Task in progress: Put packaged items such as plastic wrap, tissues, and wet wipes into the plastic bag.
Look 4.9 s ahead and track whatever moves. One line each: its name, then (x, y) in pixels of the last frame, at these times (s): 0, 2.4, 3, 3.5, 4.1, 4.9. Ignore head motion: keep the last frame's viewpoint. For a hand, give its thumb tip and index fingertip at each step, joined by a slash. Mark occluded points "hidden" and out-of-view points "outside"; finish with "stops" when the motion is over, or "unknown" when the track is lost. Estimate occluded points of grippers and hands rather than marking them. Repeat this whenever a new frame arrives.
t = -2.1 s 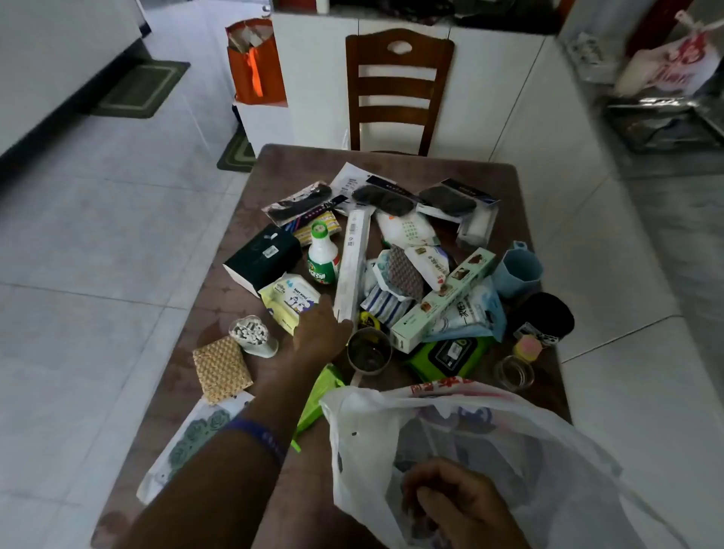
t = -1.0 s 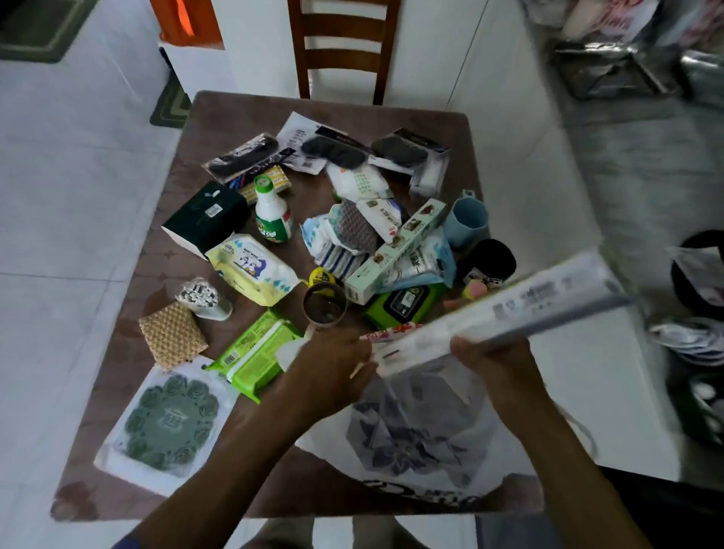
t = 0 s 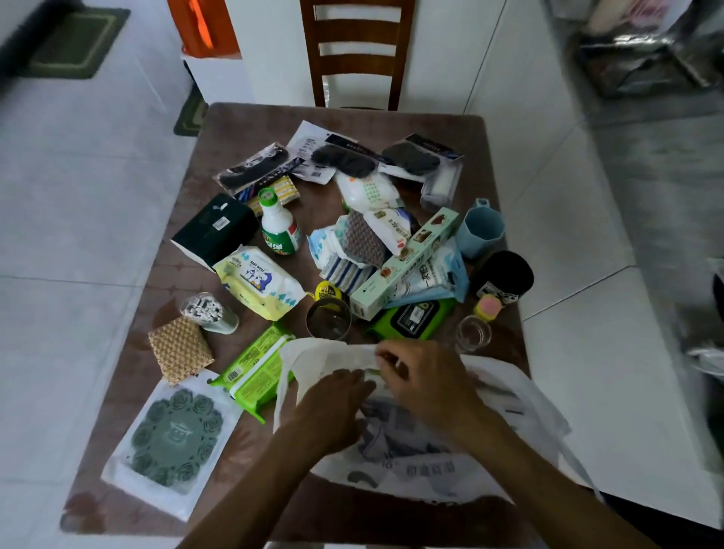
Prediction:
white plastic shopping bag: (424, 430) (418, 431) (418, 421) (432, 437) (421, 440) (398, 439)
long pale green box: (404, 263) (406, 444) (408, 431) (408, 431) (408, 431) hidden
light blue pouch: (433, 278) (433, 278) (410, 277) (495, 277) (423, 424) (431, 433)
left hand: (368, 415)/(379, 372) (345, 471)/(356, 449) (364, 466)/(372, 451) (355, 475)/(357, 474) (349, 473)/(363, 467) (182, 415)/(174, 400)
right hand: (377, 347)/(373, 344) (407, 438)/(394, 417) (419, 294)/(411, 275) (512, 328)/(500, 316) (450, 399)/(442, 370) (297, 363)/(284, 360)

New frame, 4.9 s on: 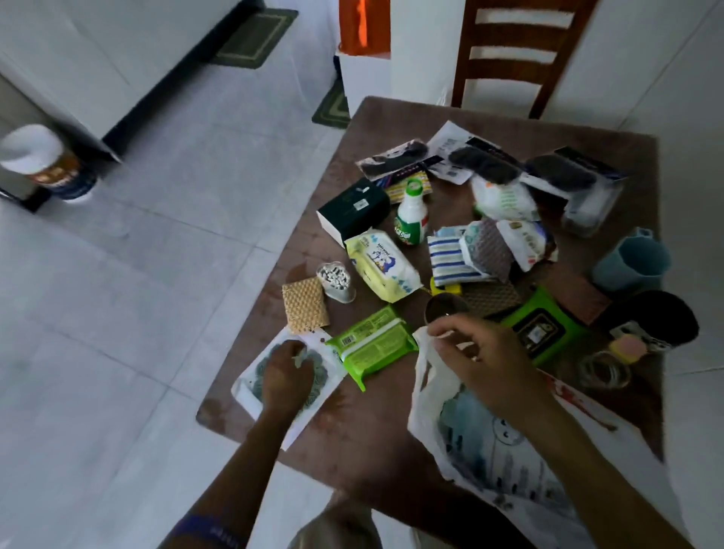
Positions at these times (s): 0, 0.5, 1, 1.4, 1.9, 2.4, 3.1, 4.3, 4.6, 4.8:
white plastic shopping bag: (526, 447) (482, 441) (545, 506) (606, 513) (580, 487) (557, 471) (510, 435) (570, 498) (538, 467) (548, 454)
white packet with dark green mat: (290, 380) (293, 381) (472, 302) (672, 391) (516, 451) (539, 465) stops
lime green wipes pack with white seam: (372, 344) (372, 344) (372, 344) (372, 344) (372, 344) (372, 344) (372, 344) (631, 390) (604, 433) (480, 434)
left hand: (306, 361)/(299, 346) (283, 364)/(271, 356) (443, 317)/(450, 300) (528, 485)/(505, 366) (444, 352)/(461, 355) (449, 371)/(452, 360) (427, 377)/(422, 350) (546, 462)/(520, 339) (451, 381)/(458, 385) (422, 350)/(442, 375)
right hand: (435, 343)/(426, 336) (439, 339)/(429, 331) (509, 349)/(521, 305) (717, 429)/(718, 412) (540, 451)/(529, 442) (539, 413)/(523, 390) (442, 303)/(440, 288) (630, 414)/(629, 374) (604, 458)/(624, 403) (498, 458)/(487, 403)

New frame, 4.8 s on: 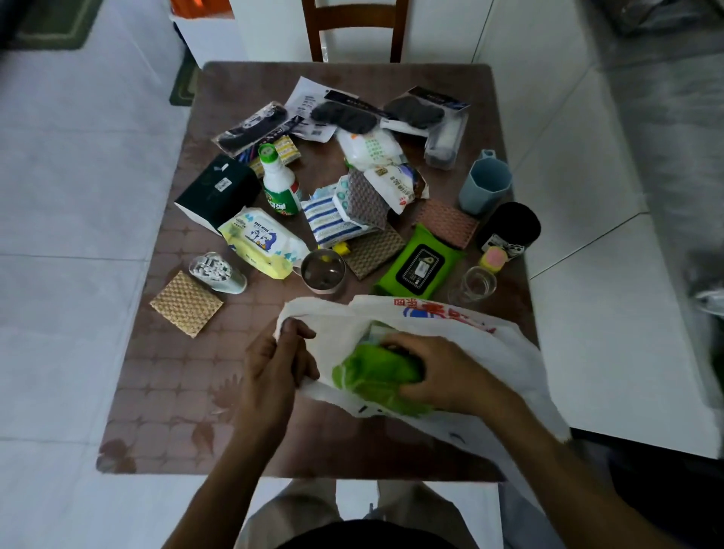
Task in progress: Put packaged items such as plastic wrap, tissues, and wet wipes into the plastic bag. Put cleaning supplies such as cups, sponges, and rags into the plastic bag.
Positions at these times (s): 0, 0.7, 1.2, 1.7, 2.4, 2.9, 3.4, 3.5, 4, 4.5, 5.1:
white plastic shopping bag: (424, 374) (427, 391) (427, 381) (427, 381) (427, 381) (426, 407) (411, 383) (407, 381) (407, 381) (414, 380) (425, 389)
lime green wipes pack with white seam: (379, 376) (382, 393) (382, 393) (382, 393) (382, 393) (382, 393) (392, 399) (366, 388) (352, 390) stops
small white printed packet: (396, 186) (396, 186) (396, 186) (393, 182) (427, 191) (505, 329) (448, 394) (432, 401) (394, 396) stops
left hand: (289, 318)/(315, 336) (335, 333)/(337, 348) (307, 308)/(315, 330) (340, 218)/(337, 205) (424, 189)/(412, 146) (428, 336)/(427, 339) (398, 394)/(404, 358) (394, 389)/(398, 355) (403, 359)/(393, 326) (336, 451)/(342, 425) (350, 399)/(347, 360)
right hand: (392, 392)/(375, 346) (503, 370)/(490, 340) (459, 309)/(459, 272) (393, 205)/(401, 189) (469, 145)/(456, 141) (508, 360)/(508, 311) (472, 391)/(451, 371) (454, 400)/(438, 375) (512, 504)/(480, 440) (501, 436)/(494, 437) (520, 430)/(530, 359)

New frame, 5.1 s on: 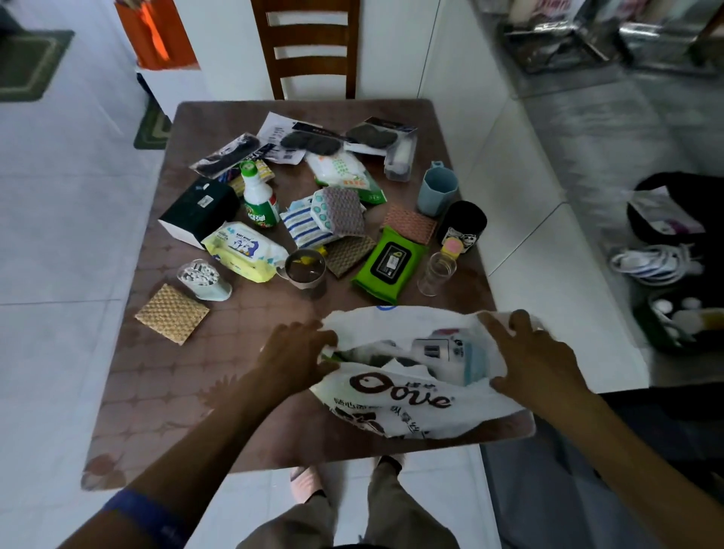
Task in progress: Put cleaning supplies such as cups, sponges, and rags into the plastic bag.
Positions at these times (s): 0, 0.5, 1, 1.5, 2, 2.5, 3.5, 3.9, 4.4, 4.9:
white plastic shopping bag: (407, 371) (382, 347) (376, 346) (378, 364) (375, 369) (387, 373) (386, 370) (374, 374) stops
green wipes pack with black lid: (389, 264) (389, 264) (389, 264) (389, 264) (383, 270) (377, 198) (392, 377) (387, 390) stops
clear plastic jar: (437, 273) (437, 273) (437, 273) (437, 273) (437, 273) (437, 273) (437, 273) (432, 273) (450, 230) (339, 341)
left hand: (342, 366)/(335, 335) (252, 282)/(269, 279) (315, 333)/(314, 309) (325, 302)/(329, 276) (305, 282)/(324, 280) (306, 287)/(325, 268) (301, 306)/(344, 282) (346, 286)/(335, 289) (338, 286)/(336, 271) (279, 308)/(281, 306)
right hand: (489, 374)/(489, 313) (467, 296)/(468, 316) (387, 336)/(384, 317) (357, 336)/(348, 331) (394, 259)/(366, 253) (379, 219)/(379, 187) (424, 343)/(422, 343) (428, 247)/(432, 228) (440, 244)/(462, 208) (354, 357)/(354, 326)

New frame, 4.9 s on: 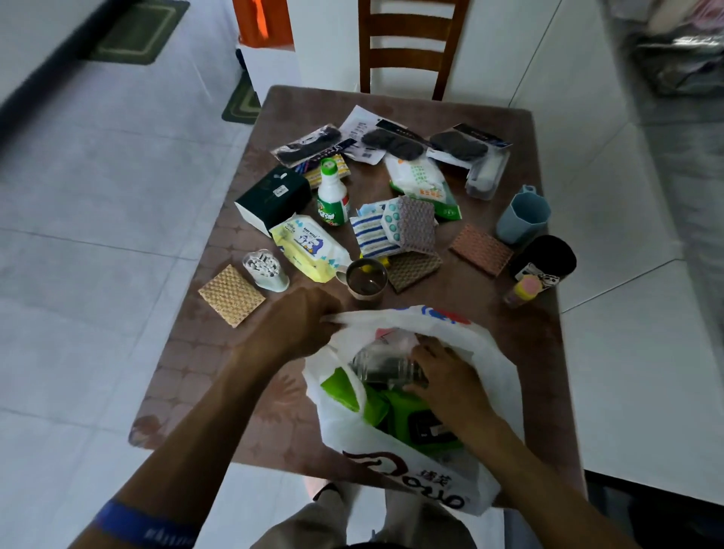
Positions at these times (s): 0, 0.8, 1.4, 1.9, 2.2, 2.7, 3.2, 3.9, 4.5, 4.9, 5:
white plastic shopping bag: (413, 408) (412, 398) (414, 407) (409, 408) (410, 402) (427, 390) (426, 396) (413, 406) (430, 356) (437, 354) (444, 350)
cup with pink handle and sleeve: (365, 280) (359, 278) (471, 386) (421, 368) (427, 357) (450, 313) stops
small bottle with pink and yellow cap: (524, 290) (524, 290) (524, 290) (524, 290) (524, 290) (520, 288) (496, 318) (392, 321) stops
left hand: (336, 323)/(337, 321) (365, 326)/(354, 317) (392, 304)/(391, 298) (393, 315)/(392, 315) (401, 308)/(402, 306) (397, 302)/(397, 300) (389, 292)/(389, 298) (405, 312)/(405, 308) (390, 254)/(386, 254) (427, 296)/(422, 285) (434, 293)/(425, 286)
right hand: (400, 387)/(406, 353) (359, 297)/(353, 244) (451, 417)/(455, 350) (442, 398)/(433, 343) (431, 373)/(428, 327) (519, 288)/(521, 260) (488, 325)/(487, 311) (497, 443)/(492, 392) (558, 276)/(554, 275) (573, 327)/(544, 304) (566, 278)/(560, 261)

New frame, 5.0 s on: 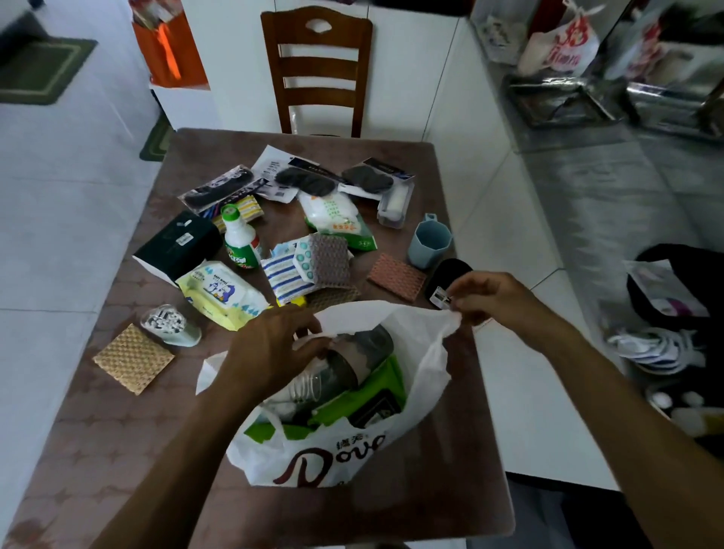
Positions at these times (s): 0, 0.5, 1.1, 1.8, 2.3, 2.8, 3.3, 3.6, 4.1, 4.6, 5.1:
white plastic shopping bag: (345, 394) (351, 385) (338, 417) (314, 402) (316, 401) (321, 382) (320, 417) (309, 403) (315, 426) (326, 387) (324, 405)
black cup with white label: (448, 283) (440, 290) (378, 370) (313, 392) (305, 396) (323, 396) stops
gray-purple woven sponge: (329, 260) (329, 260) (329, 260) (329, 260) (329, 260) (331, 261) (308, 311) (256, 403) (265, 394) stops
left hand: (328, 338)/(320, 332) (302, 338)/(303, 329) (245, 391)/(242, 344) (234, 385)/(231, 339) (258, 365)/(244, 323) (277, 312)/(282, 310) (236, 344)/(242, 337) (227, 353)/(228, 351) (272, 338)/(265, 321) (289, 319)/(300, 299) (291, 309)/(293, 299)
right hand: (454, 305)/(446, 290) (426, 303)/(452, 266) (350, 425)/(374, 330) (310, 410)/(326, 372) (289, 372)/(290, 355) (320, 264)/(347, 257) (320, 312)/(308, 292) (279, 400)/(263, 384) (308, 326)/(294, 318) (392, 276)/(399, 268) (400, 288)/(399, 271)

